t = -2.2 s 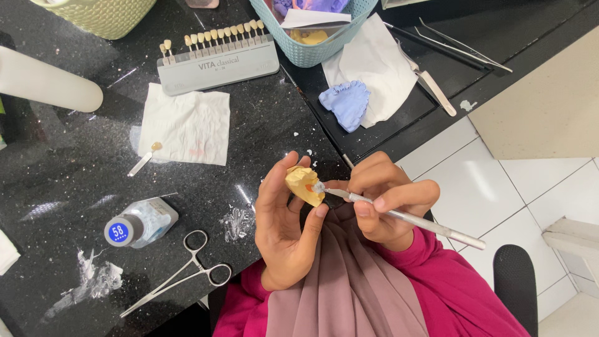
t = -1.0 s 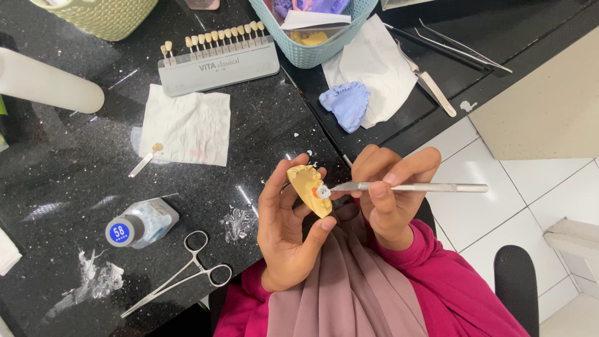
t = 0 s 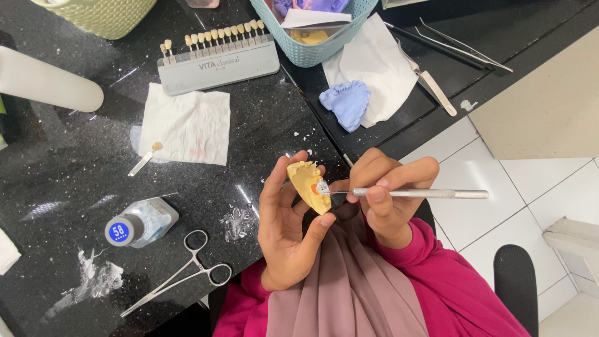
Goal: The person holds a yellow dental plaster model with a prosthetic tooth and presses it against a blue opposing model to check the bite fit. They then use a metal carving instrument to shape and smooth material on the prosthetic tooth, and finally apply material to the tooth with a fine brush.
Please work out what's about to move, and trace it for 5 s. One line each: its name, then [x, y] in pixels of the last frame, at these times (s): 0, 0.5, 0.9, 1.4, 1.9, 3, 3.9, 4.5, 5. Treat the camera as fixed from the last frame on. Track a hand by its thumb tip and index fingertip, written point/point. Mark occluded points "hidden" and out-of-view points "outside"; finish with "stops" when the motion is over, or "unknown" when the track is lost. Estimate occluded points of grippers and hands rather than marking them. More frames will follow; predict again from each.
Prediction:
yellow dental plaster model: [309, 187] [308, 185] [308, 187] [304, 185] [303, 183] [242, 198] [248, 197] [251, 193] [252, 192]
metal carving knife: [409, 193] [408, 190] [407, 187] [403, 179] [401, 171] [357, 218] [373, 171] [344, 83] [354, 86]
left hand: [332, 214]/[283, 160] [330, 214]/[284, 159] [329, 216]/[284, 159] [326, 211]/[278, 160] [325, 209]/[276, 159] [280, 217]/[199, 192] [285, 216]/[205, 189] [287, 211]/[210, 184] [288, 212]/[210, 185]
right hand: [371, 185]/[392, 174] [369, 183]/[390, 172] [369, 181]/[387, 169] [366, 173]/[384, 164] [364, 167]/[380, 159] [320, 192]/[347, 204] [338, 167]/[357, 158] [329, 90]/[340, 85] [339, 89]/[346, 85]

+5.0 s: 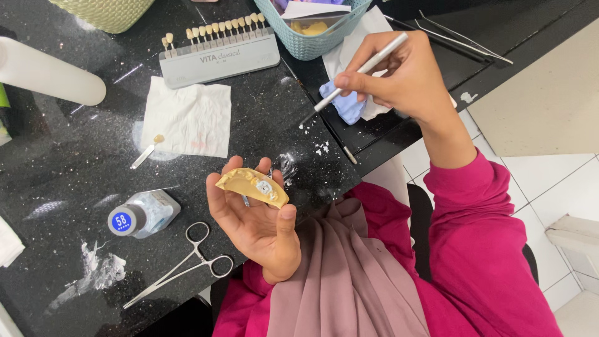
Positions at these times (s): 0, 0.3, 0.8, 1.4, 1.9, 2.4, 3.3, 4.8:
yellow dental plaster model: [253, 185] [254, 186] [269, 184] [273, 183] [289, 185] [308, 176] [328, 191] [415, 220]
metal carving knife: [354, 80] [361, 90] [375, 93] [373, 110] [387, 119] [411, 188] [412, 216] [485, 283]
left hand: [289, 205]/[211, 178] [290, 205]/[213, 177] [302, 206]/[229, 168] [305, 206]/[234, 165] [323, 211]/[256, 168] [314, 212]/[284, 147] [326, 227]/[309, 165] [406, 256]/[408, 184]
right hand: [339, 83]/[346, 79] [345, 92]/[353, 89] [362, 91]/[376, 86] [359, 104]/[375, 101] [377, 113]/[393, 112] [395, 188]/[408, 169] [388, 208]/[414, 196] [459, 262]/[485, 264]

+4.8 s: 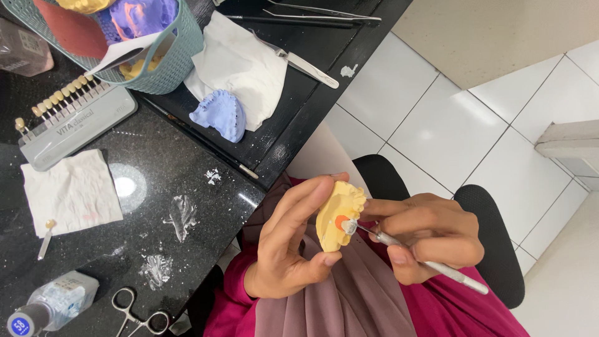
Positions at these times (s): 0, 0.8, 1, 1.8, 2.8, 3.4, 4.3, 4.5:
yellow dental plaster model: [340, 215] [340, 234] [343, 229] [331, 214] [331, 216] [373, 243] [327, 226] [274, 156]
metal carving knife: [421, 258] [466, 261] [434, 263] [458, 248] [447, 246] [419, 132] [379, 77] [463, 255]
flat silver tweezers: [302, 65] [302, 65] [302, 65] [302, 65] [302, 65] [302, 65] [336, 2] [411, 234]
left hand: [340, 254]/[324, 181] [331, 278]/[324, 196] [336, 272]/[325, 194] [348, 232]/[304, 207] [354, 222]/[306, 218] [386, 268]/[346, 227] [351, 253]/[295, 202] [307, 185]/[248, 141]
right hand: [392, 244]/[418, 238] [460, 248]/[484, 241] [413, 263]/[447, 256] [445, 262]/[428, 217] [444, 273]/[429, 225] [409, 103]/[383, 89] [359, 44]/[360, 37] [395, 223]/[360, 207]

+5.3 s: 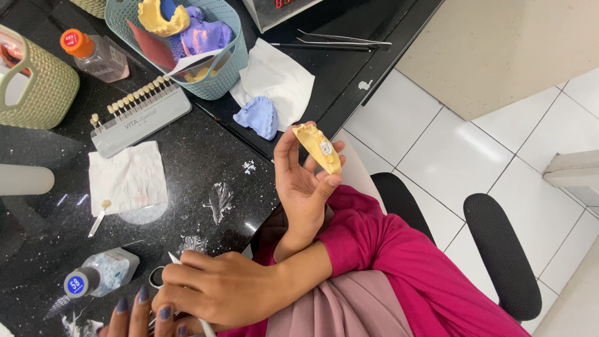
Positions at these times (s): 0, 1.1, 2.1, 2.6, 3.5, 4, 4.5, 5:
yellow dental plaster model: [317, 148] [342, 197] [344, 204] [344, 208] [336, 206] stops
metal carving knife: [192, 295] [445, 195] [453, 207] [454, 213] [445, 212] [440, 210] [443, 211] [454, 215]
left hand: [339, 175]/[296, 128] [361, 231]/[317, 168] [353, 245]/[324, 171] [356, 249]/[324, 174] [352, 246]/[315, 174] [354, 246]/[314, 174] [351, 247]/[315, 173] [335, 247]/[316, 172]
right hand: [176, 317]/[165, 303] [416, 205]/[411, 186] [405, 206]/[422, 186] [409, 213]/[425, 192] [399, 210]/[415, 189] [395, 208]/[414, 185] [400, 212]/[417, 189] [403, 213]/[420, 194]

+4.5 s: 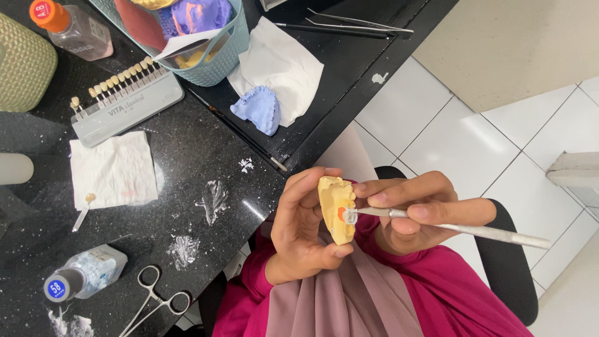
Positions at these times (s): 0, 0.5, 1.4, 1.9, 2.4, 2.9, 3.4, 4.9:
yellow dental plaster model: [337, 209] [334, 210] [340, 210] [354, 245] [346, 224] [347, 213] [356, 248] [339, 209]
metal carving knife: [451, 227] [463, 232] [456, 218] [506, 267] [469, 262] [467, 246] [526, 221] [471, 248]
left hand: [350, 253]/[315, 172] [333, 255]/[317, 171] [322, 256]/[334, 170] [315, 284]/[362, 201] [317, 270]/[350, 183] [313, 246]/[355, 180] [298, 261]/[379, 214] [349, 241]/[320, 184]
right hand: [405, 223]/[425, 199] [408, 224]/[428, 206] [403, 223]/[422, 200] [474, 281]/[483, 252] [402, 258]/[432, 238] [407, 245]/[434, 223] [517, 226]/[514, 188] [411, 230]/[443, 216]

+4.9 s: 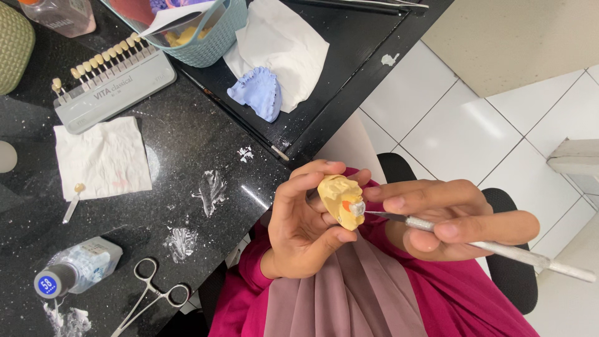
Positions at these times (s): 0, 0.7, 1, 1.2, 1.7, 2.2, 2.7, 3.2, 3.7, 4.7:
yellow dental plaster model: [342, 200] [337, 202] [333, 198] [334, 209] [344, 265] [365, 250] [356, 229] [312, 200] [318, 191] [307, 186]
metal carving knife: [479, 243] [466, 227] [477, 221] [508, 210] [521, 190] [273, 148] [194, 138] stops
fine black-handled brush: [234, 114] [234, 114] [234, 114] [234, 114] [234, 114] [234, 114] [236, 110] [237, 107] [337, 133] [439, 200]
left hand: [351, 233]/[323, 175] [357, 231]/[311, 177] [348, 233]/[316, 162] [343, 248]/[317, 167] [358, 299]/[313, 238] [335, 295]/[369, 201] [340, 274]/[353, 177] [280, 237]/[318, 149] [303, 233]/[307, 145] [326, 213]/[281, 156]
right hand: [416, 223]/[451, 210] [426, 228]/[446, 196] [448, 221]/[471, 195] [489, 209]/[503, 187] [513, 183]/[526, 165] [274, 140]/[265, 141] [241, 116]/[196, 110] [285, 139]/[284, 129] [381, 121]/[393, 104] [580, 230]/[511, 193]

